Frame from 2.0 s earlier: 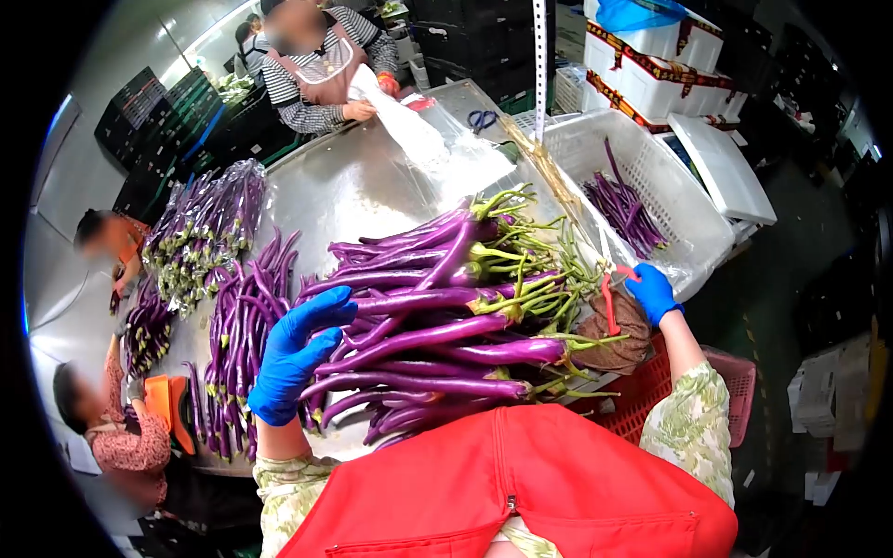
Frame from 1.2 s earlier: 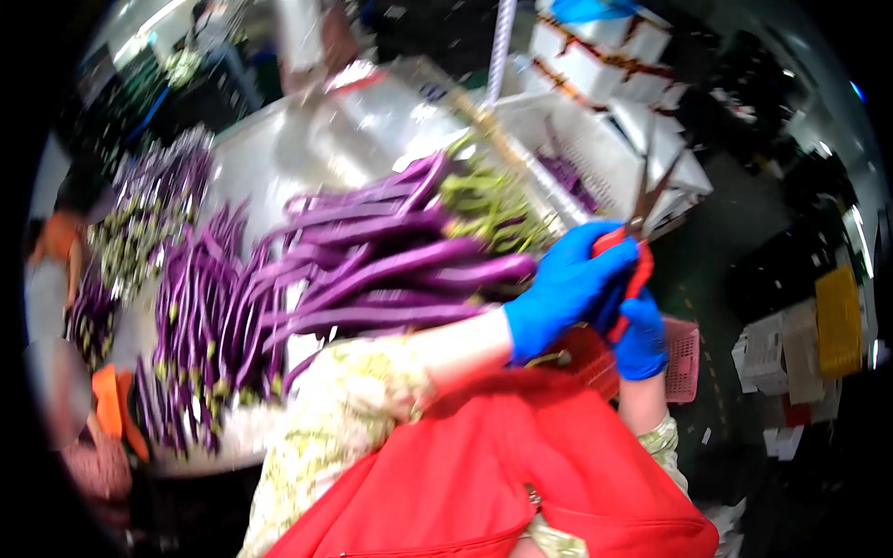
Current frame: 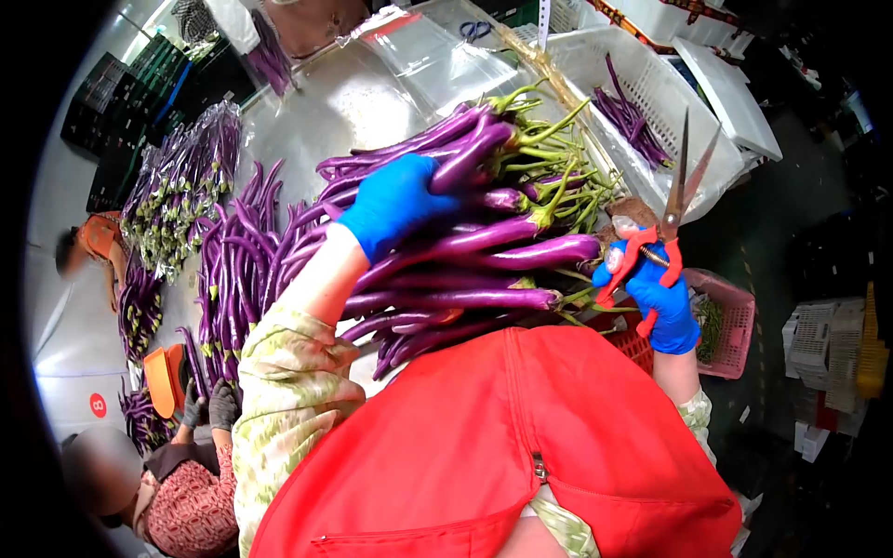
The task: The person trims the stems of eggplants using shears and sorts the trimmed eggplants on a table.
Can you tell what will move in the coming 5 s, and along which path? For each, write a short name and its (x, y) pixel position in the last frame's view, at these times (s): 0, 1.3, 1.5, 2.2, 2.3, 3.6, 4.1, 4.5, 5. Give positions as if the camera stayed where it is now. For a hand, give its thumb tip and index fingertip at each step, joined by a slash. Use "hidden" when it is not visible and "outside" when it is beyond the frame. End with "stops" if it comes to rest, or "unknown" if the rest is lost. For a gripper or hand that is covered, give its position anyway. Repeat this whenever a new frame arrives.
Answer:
red-handled shears: (666, 234) (611, 190) (604, 198) (608, 194) (612, 200) (660, 198) (649, 200) (619, 208) (572, 186)
bunch of purple eggplants: (453, 167) (501, 160) (495, 165) (480, 194) (472, 183) hidden hidden hidden hidden
bunch of purple eggplants: hidden hidden hidden hidden hidden (415, 167) (436, 161) (435, 140) (450, 175)
left hand: (460, 198)/(445, 183) (499, 196)/(481, 173) (488, 201)/(469, 180) (463, 228)/(460, 196) (458, 219)/(455, 186) (288, 220)/(262, 175) (428, 203)/(455, 129) (420, 181)/(439, 95) (436, 220)/(452, 139)
right hand: (633, 287)/(624, 228) (608, 227)/(609, 201) (608, 235)/(605, 208) (613, 250)/(595, 206) (617, 252)/(600, 212) (637, 226)/(639, 201) (628, 233)/(626, 204) (625, 237)/(630, 201) (586, 220)/(580, 181)

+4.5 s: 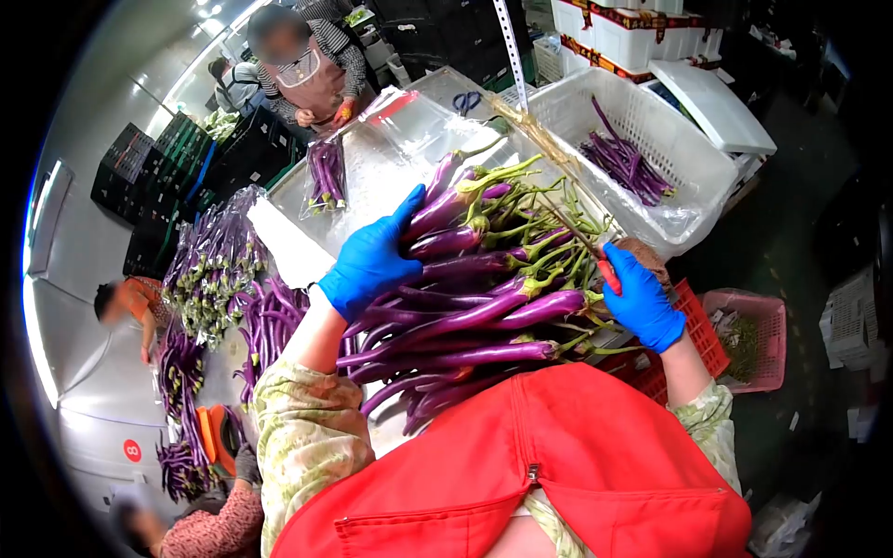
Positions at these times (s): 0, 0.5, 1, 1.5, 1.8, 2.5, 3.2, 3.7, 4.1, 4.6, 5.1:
red-handled shears: (594, 254) (547, 244) (547, 267) (542, 258) (553, 259) (554, 272) (541, 238) (596, 207) (618, 215) (608, 234) (571, 233)
bunch of purple eggplants: (426, 223) (441, 252) (381, 247) (398, 254) (414, 252) (439, 266) (425, 262) (179, 373) hidden hidden hidden
bunch of purple eggplants: hidden hidden hidden hidden hidden hidden hidden hidden (421, 246) (447, 235) (355, 183)
left hand: (415, 261)/(420, 187) (431, 291)/(436, 222) (376, 283)/(387, 206) (392, 292)/(393, 207) (408, 293)/(405, 204) (431, 307)/(439, 220) (423, 302)/(421, 223) (167, 356)/(169, 357) (201, 341)/(194, 343) (432, 289)/(447, 220) (374, 212)/(372, 174)
right hand: (606, 280)/(604, 245) (564, 272)/(555, 238) (570, 308)/(549, 278) (567, 299)/(544, 280) (584, 302)/(554, 281) (583, 290)/(578, 286) (540, 275)/(523, 255) (589, 236)/(580, 220) (602, 248)/(598, 232) (593, 265)/(586, 246) (578, 261)/(575, 230)

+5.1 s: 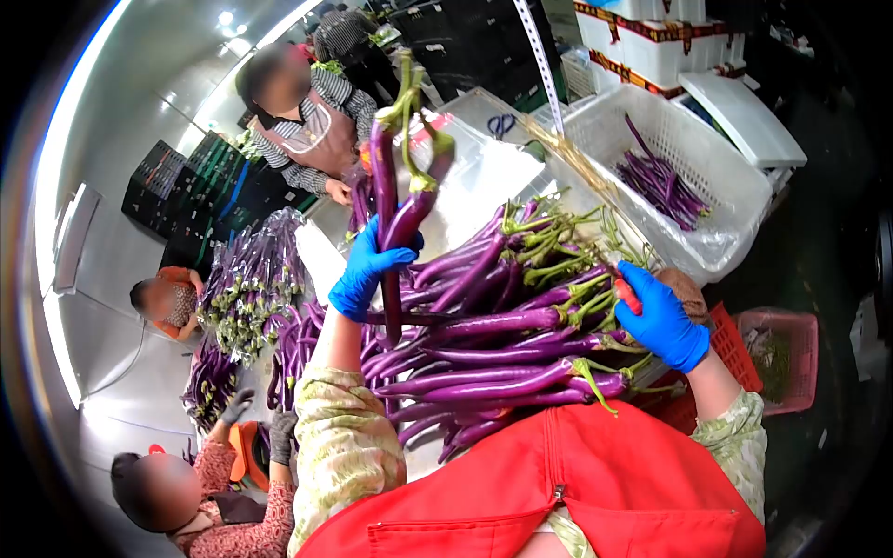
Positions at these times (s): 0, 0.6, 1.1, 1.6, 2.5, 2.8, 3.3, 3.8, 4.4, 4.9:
red-handled shears: (614, 275) (572, 252) (624, 262) (621, 264) (574, 229) (607, 230) (610, 247) (667, 259) (676, 290) (621, 320)
bunch of purple eggplants: (395, 223) (445, 258) (452, 257) (457, 261) (465, 265) (286, 276) (264, 415) (281, 412) hidden hidden
bunch of purple eggplants: hidden hidden hidden hidden hidden hidden hidden (481, 384) (521, 374) (443, 287)
left hand: (416, 256)/(412, 214) (459, 292)/(464, 236) (457, 284)/(457, 241) (465, 284)/(465, 242) (476, 298)/(470, 257) (324, 281)/(310, 253) (220, 411)/(223, 403) (294, 360)/(286, 334) (521, 393)/(541, 337) (454, 324)/(436, 274)
right hand: (620, 304)/(617, 272) (591, 268)/(586, 254) (637, 279)/(634, 257) (632, 280)/(630, 261) (579, 259)/(577, 233) (596, 254)/(591, 224) (602, 272)/(602, 244) (651, 290)/(655, 263) (658, 320)/(662, 290) (626, 363)/(619, 326)

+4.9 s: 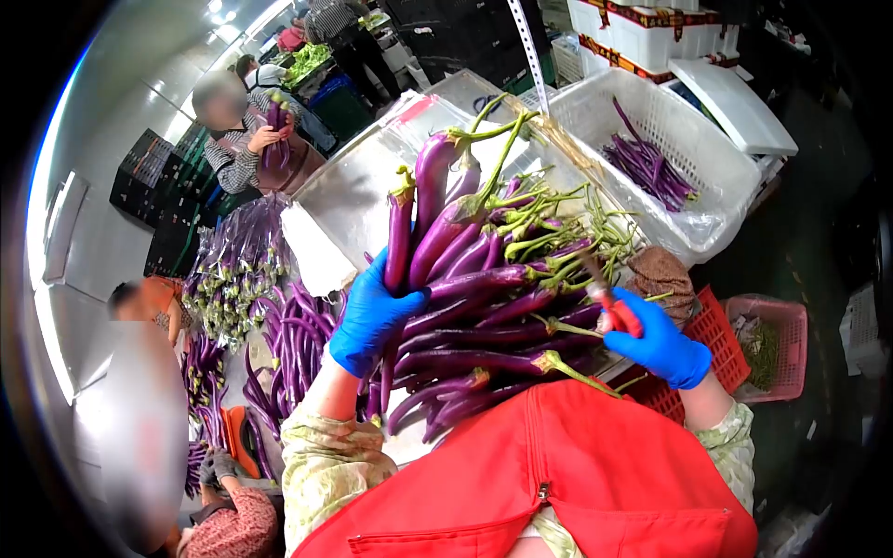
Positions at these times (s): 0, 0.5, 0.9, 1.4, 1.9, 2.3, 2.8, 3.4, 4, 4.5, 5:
red-handled shears: (601, 290) (570, 269) (562, 272) (546, 246) (583, 240) (577, 237) (586, 242) (536, 228) (573, 178) (639, 213) (661, 244)
bunch of purple eggplants: (421, 258) (444, 261) (445, 256) (446, 257) (427, 261) (435, 274) (445, 275) (460, 281) (254, 327) (264, 382) hidden
bunch of purple eggplants: hidden hidden hidden hidden hidden hidden hidden hidden hidden (433, 272) (452, 265)
left hand: (430, 293)/(413, 244) (447, 302)/(426, 247) (444, 302)/(425, 250) (444, 304)/(428, 254) (434, 304)/(424, 262) (436, 324)/(432, 277) (441, 323)/(437, 277) (453, 316)/(445, 261) (229, 319)/(228, 313) (241, 390)/(249, 383) (461, 283)/(455, 228)
right hand: (608, 334)/(600, 297) (571, 306)/(568, 268) (568, 304)/(562, 278) (547, 296)/(535, 264) (581, 280)/(571, 257) (591, 272)/(583, 237) (608, 270)/(599, 249) (557, 243)/(551, 217) (563, 223)/(561, 188) (615, 250)/(625, 221) (637, 271)/(641, 244)

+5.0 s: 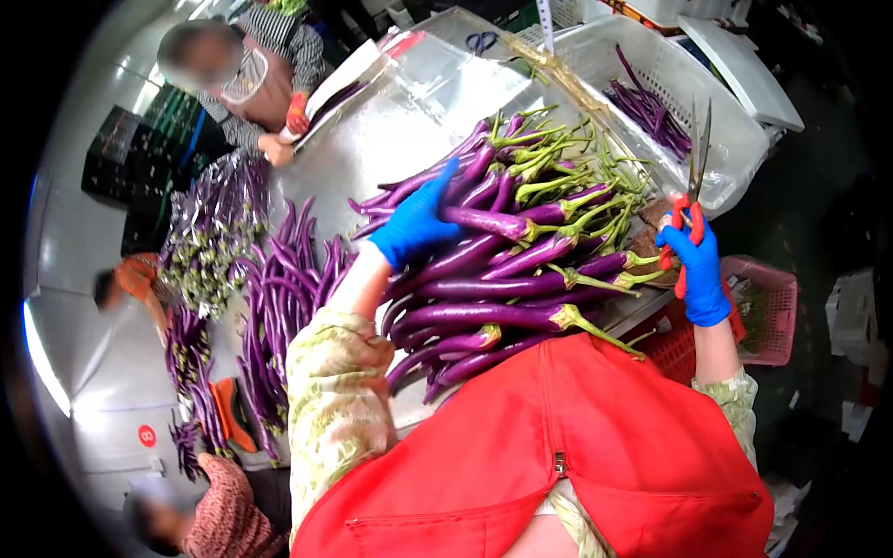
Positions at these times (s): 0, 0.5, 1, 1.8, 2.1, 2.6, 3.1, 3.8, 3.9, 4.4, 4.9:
red-handled shears: (692, 199) (697, 212) (590, 253) (591, 235) (617, 223) (581, 201) (587, 206) (575, 178) (572, 176) (544, 185) (591, 190)
bunch of purple eggplants: (453, 209) (459, 196) (424, 164) (445, 188) (437, 187) (456, 203) (457, 202) (465, 194) (466, 196) (205, 238) (236, 392)
left hand: (468, 229)/(459, 167) (483, 215)/(477, 184) (426, 181)/(409, 130) (443, 200)/(431, 148) (441, 207)/(429, 176) (455, 223)/(453, 188) (460, 228)/(461, 196) (469, 217)/(463, 194) (466, 217)/(461, 193) (199, 232)/(175, 214) (208, 385)/(214, 386)
right hand: (668, 225)/(669, 197) (673, 241)/(676, 210) (603, 302)/(585, 265) (596, 273)/(585, 247) (621, 260)/(610, 232) (603, 236)/(583, 208) (604, 234)/(588, 212) (588, 209)/(581, 184) (585, 207)/(577, 182) (545, 220)/(535, 192) (586, 225)/(581, 190)

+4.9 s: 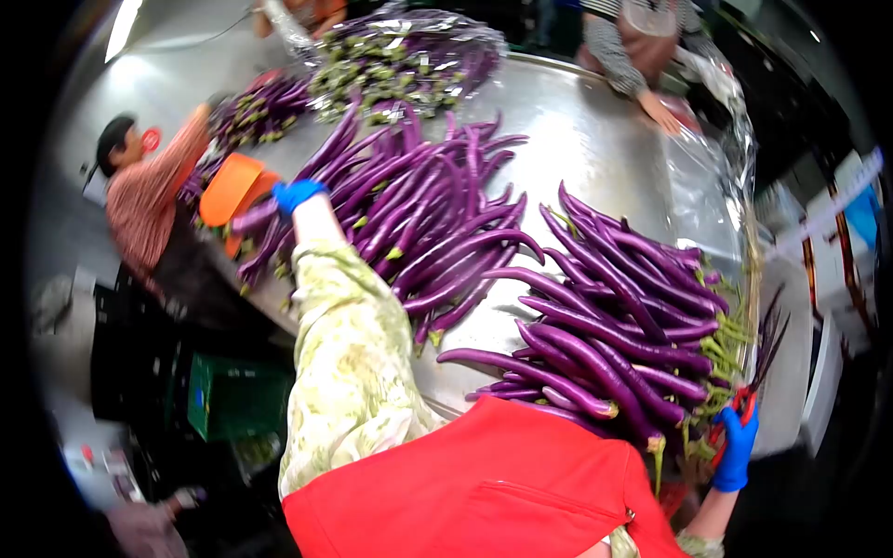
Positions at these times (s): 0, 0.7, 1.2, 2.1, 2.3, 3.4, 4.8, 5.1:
red-handled shears: (746, 393) (747, 462) (736, 456) (739, 458) (744, 447) (762, 374) (767, 361) (756, 353)
bunch of purple eggplants: hidden (668, 379) (686, 385) (699, 366) (711, 351) (716, 297) (722, 315) (723, 311)
left hand: (272, 171)/(275, 177) (632, 417)/(699, 376) (662, 398)/(714, 368) (679, 383)/(723, 348) (702, 387)/(730, 327) (713, 334)/(734, 268) (716, 348)/(739, 287) (717, 344)/(737, 286)
right hand: (727, 409)/(739, 385) (726, 467)/(739, 449) (720, 461)/(729, 445) (723, 460)/(726, 447) (724, 453)/(731, 436) (750, 400)/(761, 376) (754, 392)/(748, 385) (745, 380)/(745, 372)

